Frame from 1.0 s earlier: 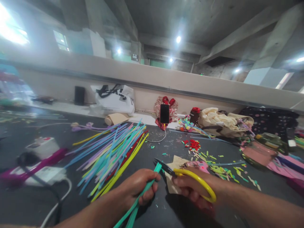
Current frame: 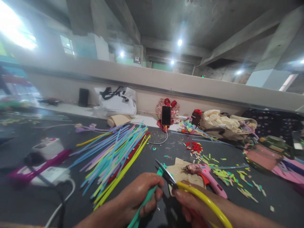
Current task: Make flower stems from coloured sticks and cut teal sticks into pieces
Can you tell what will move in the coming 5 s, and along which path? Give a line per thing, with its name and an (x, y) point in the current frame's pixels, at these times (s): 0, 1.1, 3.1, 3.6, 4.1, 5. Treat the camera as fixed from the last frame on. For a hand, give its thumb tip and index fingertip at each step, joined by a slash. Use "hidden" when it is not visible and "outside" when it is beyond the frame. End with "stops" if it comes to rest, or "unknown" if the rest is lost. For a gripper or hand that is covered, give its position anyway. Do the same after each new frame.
yellow and red handled scissors: (184, 190) (190, 173) hidden (182, 191) (180, 187) hidden
left hand: (161, 180)/(163, 186) (162, 177)/(163, 185) (160, 178)/(160, 188) (161, 179)/(164, 185) (161, 177)/(163, 183) (159, 173)/(161, 178)
right hand: (180, 193)/(185, 214) (183, 185)/(182, 182) unknown

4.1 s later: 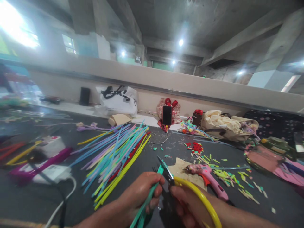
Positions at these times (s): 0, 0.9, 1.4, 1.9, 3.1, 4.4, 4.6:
yellow and red handled scissors: (181, 187) hidden hidden (177, 188) (177, 167) (175, 150) (175, 151)
left hand: (161, 177)/(164, 183) (159, 172)/(162, 178) (161, 173)/(162, 179) (160, 175)/(163, 180) (164, 180)/(164, 193) (161, 182)/(163, 193) (160, 179)/(157, 194)

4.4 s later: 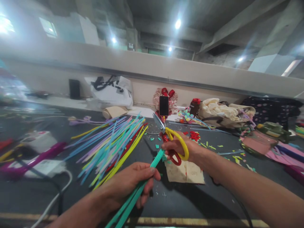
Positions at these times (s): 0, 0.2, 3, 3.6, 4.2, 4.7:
yellow and red handled scissors: (171, 139) (172, 141) (175, 175) (173, 170) (183, 178) (176, 178)
bunch of teal sticks: (139, 188) (144, 184) (150, 182) (149, 184) (149, 181) (150, 185)
left hand: (157, 170)/(159, 180) (156, 168)/(153, 181) (156, 167)/(161, 181) (156, 166)/(161, 172) (156, 164)/(159, 173) (159, 165)/(163, 176)
right hand: (163, 148)/(162, 139) (162, 149)/(162, 140) (167, 176)/(167, 184) (166, 169)/(169, 182) (175, 179)/(179, 198) (169, 179)/(171, 193)

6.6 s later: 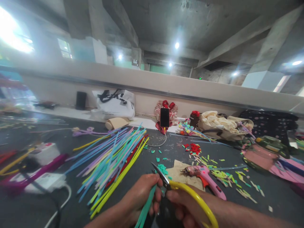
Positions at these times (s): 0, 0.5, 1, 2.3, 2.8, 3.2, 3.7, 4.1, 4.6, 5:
yellow and red handled scissors: (178, 190) (182, 181) (177, 172) (179, 162) (189, 186) (183, 189) (181, 186) (180, 184) (183, 185) (189, 180)
bunch of teal sticks: (148, 203) (145, 207) (159, 192) (157, 200) (146, 192) (151, 197) (151, 197) (152, 196) (153, 194) (151, 194)
left hand: (159, 177)/(163, 185) (163, 177)/(167, 188) (169, 180)/(175, 182) (165, 189)/(167, 207) (155, 176)/(156, 188) (162, 180)/(165, 193) (159, 180)/(164, 189) (160, 181)/(165, 188) (161, 182)/(165, 189) (159, 177)/(163, 184)
right hand: (169, 193)/(173, 210) (175, 189)/(177, 192) (165, 176)/(168, 182) (172, 175)/(169, 163) (181, 185)/(176, 196) (178, 190)/(174, 211) (175, 191)/(179, 211) (174, 192)/(176, 203) (177, 197)/(179, 200) (180, 177)/(185, 202)

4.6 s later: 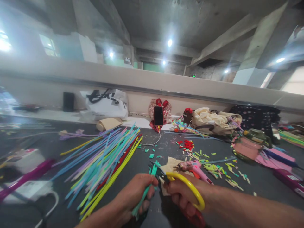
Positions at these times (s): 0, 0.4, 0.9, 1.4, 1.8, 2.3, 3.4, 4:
yellow and red handled scissors: (175, 181) (180, 176) (171, 185) (170, 184) (170, 182) (173, 183) (165, 166) (178, 172)
bunch of teal sticks: (145, 192) (143, 192) (143, 194) (143, 194) (144, 191) (145, 190) (146, 202) (144, 176)
left hand: (154, 179)/(158, 186) (151, 175)/(155, 182) (152, 175)/(155, 182) (152, 174)/(156, 181) (153, 176)/(156, 180) (153, 176)/(157, 181) (160, 178)/(163, 196) (150, 169)/(153, 179)
right hand: (168, 192)/(171, 196) (172, 173)/(176, 197) (164, 184)/(169, 213) (162, 180)/(165, 202) (161, 179)/(163, 195) (163, 182)/(167, 194) (157, 178)/(155, 167) (166, 167)/(165, 183)

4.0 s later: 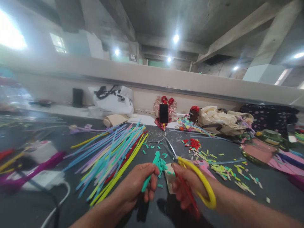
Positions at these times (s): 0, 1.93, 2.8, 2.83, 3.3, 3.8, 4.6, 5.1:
yellow and red handled scissors: (185, 171) (181, 178) (174, 162) (174, 162) (183, 165) (184, 182) (179, 179) (184, 175)
bunch of teal sticks: (151, 173) (156, 173) (159, 188) (159, 187) (152, 173) (153, 172) (155, 175) (155, 174)
left hand: (156, 166)/(159, 176) (162, 169)/(165, 174) (167, 174)/(172, 190) (167, 173)/(172, 190) (158, 168)/(160, 178) (158, 168)/(162, 177) (160, 172)/(165, 176) (162, 166)/(164, 173)
right hand: (173, 165)/(172, 181) (178, 192)/(176, 189) (167, 171)/(165, 162) (167, 171)/(165, 162) (172, 162)/(173, 175) (175, 182)/(174, 199) (173, 190)/(176, 197) (176, 182)/(179, 186)

